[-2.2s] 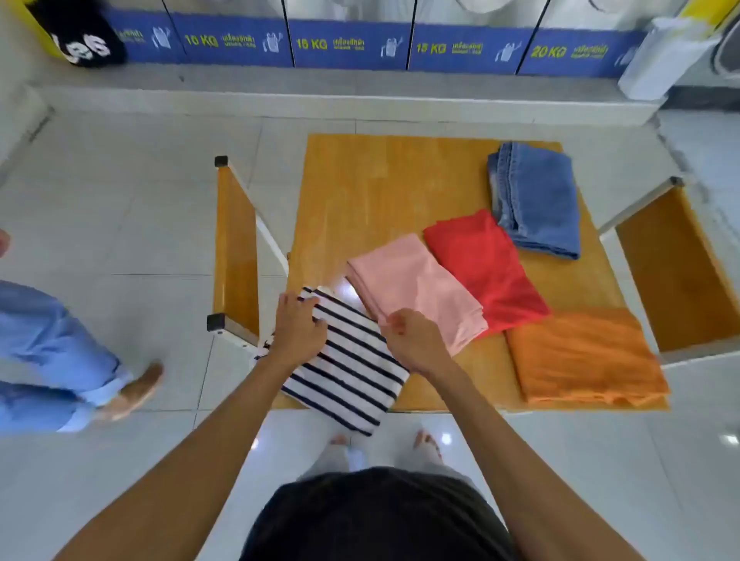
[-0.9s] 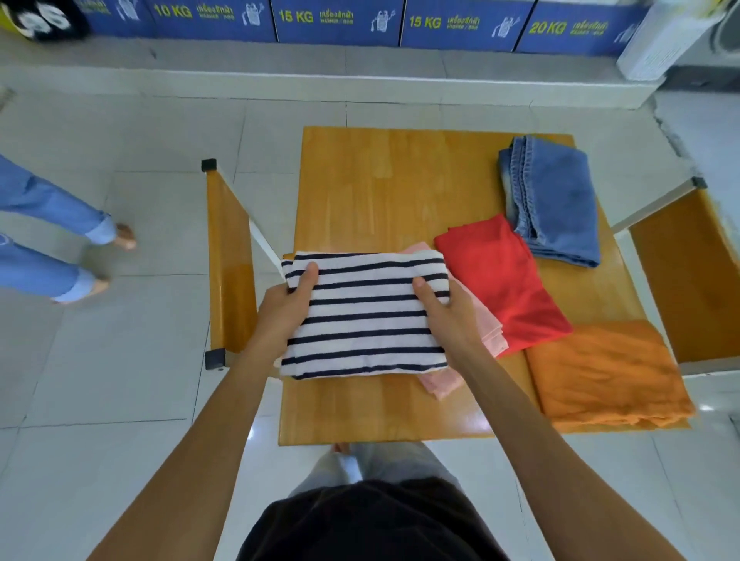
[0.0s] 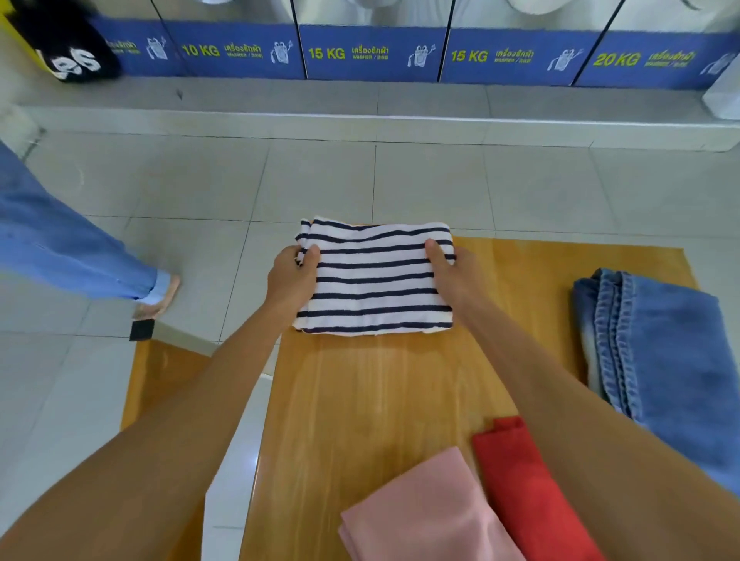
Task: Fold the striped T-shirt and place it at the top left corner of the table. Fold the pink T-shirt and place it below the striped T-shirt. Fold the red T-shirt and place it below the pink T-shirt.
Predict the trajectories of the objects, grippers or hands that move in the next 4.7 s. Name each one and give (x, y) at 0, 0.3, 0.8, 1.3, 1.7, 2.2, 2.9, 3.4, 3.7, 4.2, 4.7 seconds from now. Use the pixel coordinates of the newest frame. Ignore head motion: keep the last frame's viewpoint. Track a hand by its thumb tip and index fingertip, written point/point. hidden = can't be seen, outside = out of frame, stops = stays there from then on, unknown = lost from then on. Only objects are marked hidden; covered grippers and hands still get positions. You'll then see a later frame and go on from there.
pink T-shirt: (430, 523) (430, 523) (430, 523) outside outside (364, 427) (368, 390) stops
red T-shirt: (530, 495) (530, 495) (530, 495) (530, 495) (530, 495) (530, 495) (530, 495) outside outside outside (354, 532)
left hand: (313, 243)/(309, 249) (307, 244)/(301, 251) (344, 342)/(332, 315) (396, 551)/outside outside (291, 400)/(291, 394) (299, 406)/(285, 384) outside/(428, 549) outside outside (273, 494)/(265, 498)
right hand: (432, 239)/(432, 251) (432, 248)/(435, 256) (474, 359)/(473, 351) outside outside (440, 388)/(459, 397) (574, 436)/(581, 423) (515, 558)/(553, 538) outside outside (438, 489)/(448, 516)

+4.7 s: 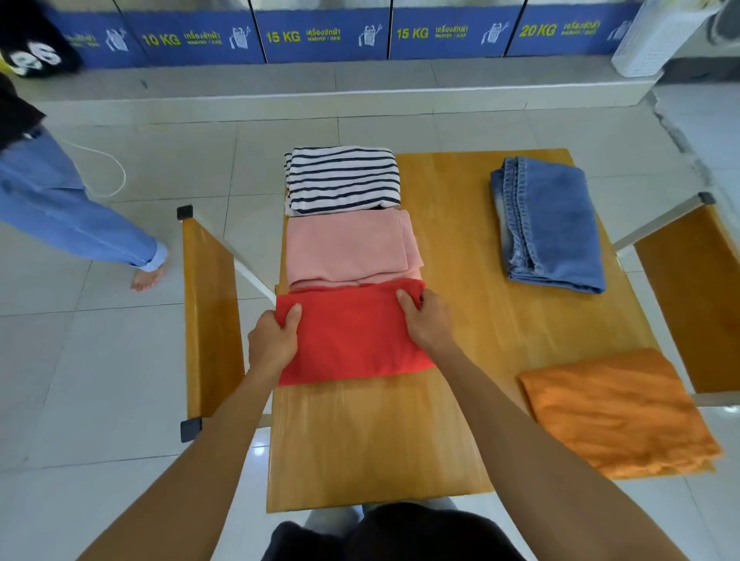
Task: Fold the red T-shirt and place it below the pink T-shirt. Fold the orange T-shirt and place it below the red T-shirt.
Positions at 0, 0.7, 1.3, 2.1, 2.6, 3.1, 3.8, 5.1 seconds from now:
orange T-shirt: (619, 413) (619, 413) (619, 413) (579, 406) (514, 388) (387, 397) (353, 419) (347, 434)
left hand: (294, 301)/(287, 320) (280, 340)/(279, 339) (404, 387)/(407, 391) (567, 402)/(547, 419) (518, 389)/(497, 385) (353, 418)/(317, 400) (296, 430)/(273, 422) (452, 303)/(451, 282)
right hand: (403, 290)/(412, 309) (421, 307)/(428, 309) (480, 375)/(481, 375) (671, 392)/(696, 402) (605, 376)/(609, 388) (469, 399)/(485, 378) (413, 407)/(430, 405) (507, 295)/(512, 307)

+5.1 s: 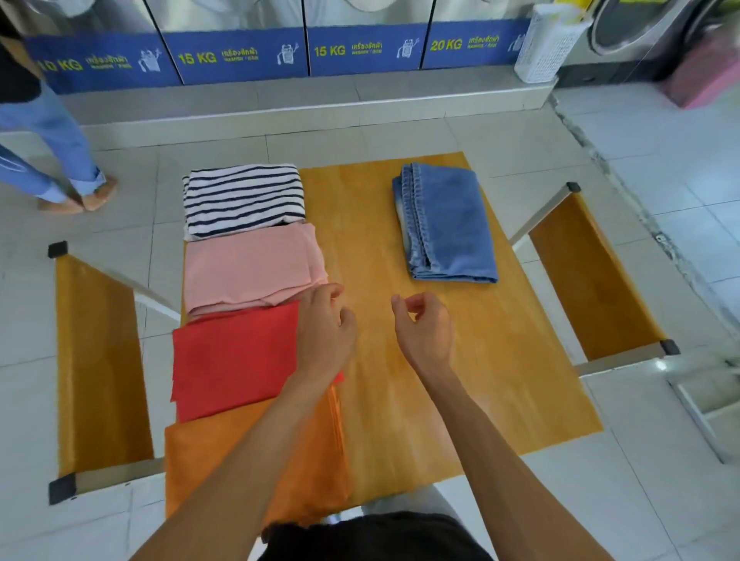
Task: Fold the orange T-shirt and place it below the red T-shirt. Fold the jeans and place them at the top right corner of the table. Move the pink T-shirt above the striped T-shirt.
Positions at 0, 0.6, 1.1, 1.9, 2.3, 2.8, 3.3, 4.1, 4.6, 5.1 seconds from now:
pink T-shirt: (253, 268) (253, 268) (253, 268) (253, 268) (253, 268) (253, 268) (253, 268) (253, 264) (248, 257) (228, 160)
blue jeans: (446, 222) (443, 209) (385, 194) (368, 179) stops
left hand: (345, 309)/(343, 289) (422, 201)/(418, 183) (374, 213)/(350, 184) (356, 206)/(329, 180) (347, 221)/(321, 194) (278, 288)/(256, 260) (196, 291)/(189, 284) (214, 259)/(200, 243) (200, 249)/(191, 231) (181, 150)/(179, 136)
right hand: (397, 295)/(406, 306) (441, 245)/(479, 254) (425, 202)/(431, 182) (413, 184)/(424, 188) (424, 212)/(435, 208) (361, 255)/(360, 248) (300, 271)/(300, 265) (288, 243)/(305, 220) (296, 235)/(303, 217) (276, 141)/(282, 127)

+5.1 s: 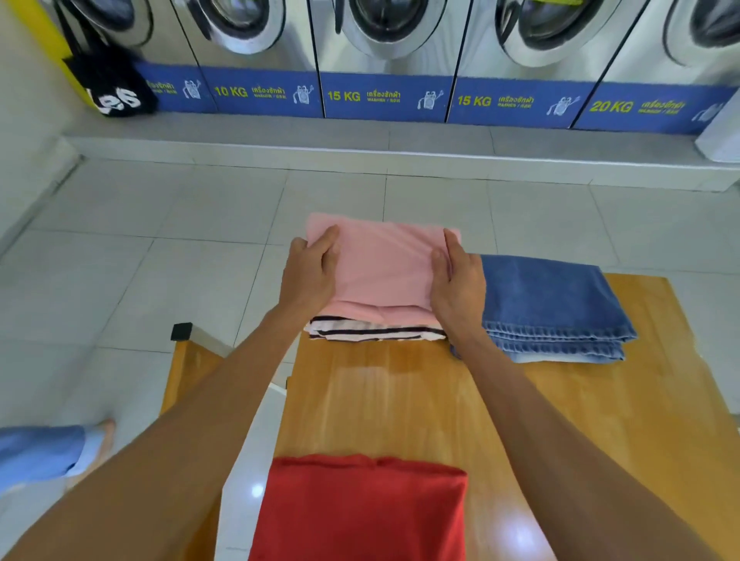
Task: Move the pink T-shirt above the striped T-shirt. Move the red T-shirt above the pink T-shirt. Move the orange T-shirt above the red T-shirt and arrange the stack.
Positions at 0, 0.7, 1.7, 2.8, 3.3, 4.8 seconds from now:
pink T-shirt: (383, 268) (378, 285) (376, 322) stops
red T-shirt: (360, 512) (360, 512) (361, 545) (379, 264) (380, 272) (379, 309)
left hand: (332, 242)/(332, 222) (335, 274)/(327, 252) (298, 491)/(276, 486) (316, 226)/(315, 226) (317, 236)/(313, 237) outside
right hand: (443, 250)/(452, 229) (433, 271)/(442, 254) (427, 517)/(451, 482) (435, 236)/(444, 224) (435, 248)/(445, 242) outside

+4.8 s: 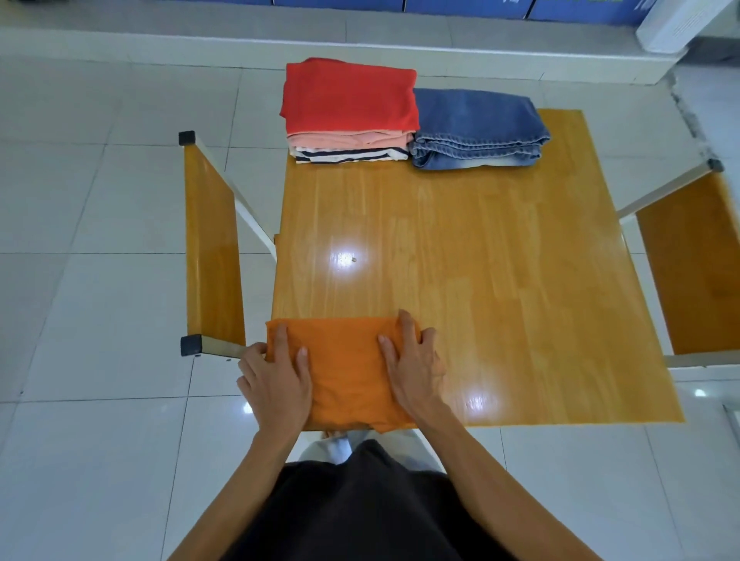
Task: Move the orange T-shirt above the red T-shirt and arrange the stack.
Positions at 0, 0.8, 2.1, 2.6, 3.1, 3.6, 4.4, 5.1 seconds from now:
orange T-shirt: (347, 372) (347, 311) (350, 91) stops
left hand: (302, 349)/(277, 332) (295, 270)/(303, 264) (304, 60)/(307, 62) (336, 80)/(334, 62) (355, 82)/(349, 60) (380, 103)/(383, 94) (353, 117)/(348, 105) (330, 123)/(331, 119)
right hand: (384, 333)/(404, 311) (400, 273)/(402, 256) (398, 62)/(397, 63) (358, 77)/(355, 63) (415, 76)/(420, 69) (396, 109)/(397, 96) (410, 118)/(400, 101) (417, 127)/(404, 116)

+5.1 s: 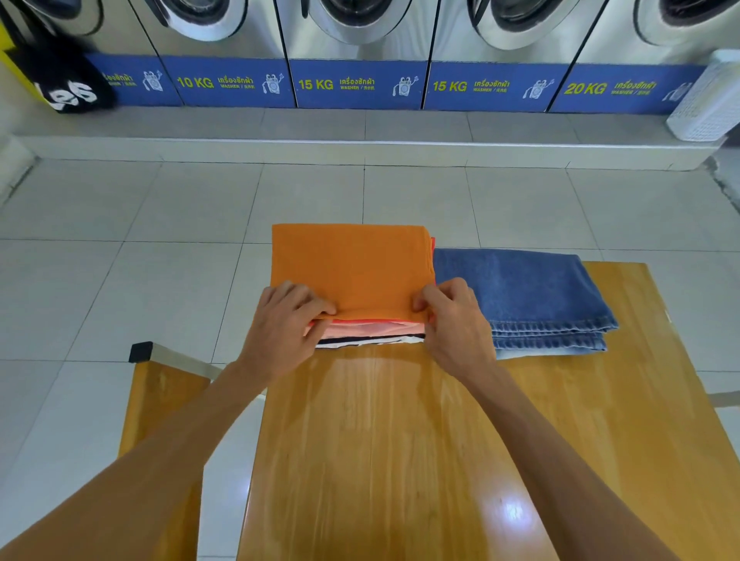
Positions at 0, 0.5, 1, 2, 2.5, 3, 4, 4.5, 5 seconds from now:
left hand: (326, 318)/(327, 312) (352, 259)/(338, 231) (322, 266)/(310, 237) (423, 273)/(398, 235) (408, 263)/(397, 234) (415, 265)/(403, 237) (281, 218)/(289, 246) (265, 247)/(273, 282) (285, 246)/(289, 231)
right hand: (438, 320)/(421, 308) (371, 256)/(379, 231) (374, 259)/(395, 235) (408, 225)/(426, 242) (426, 282)/(431, 301) (421, 245)/(424, 262) (353, 259)/(367, 229) (352, 257)/(368, 227) (353, 259)/(366, 236)

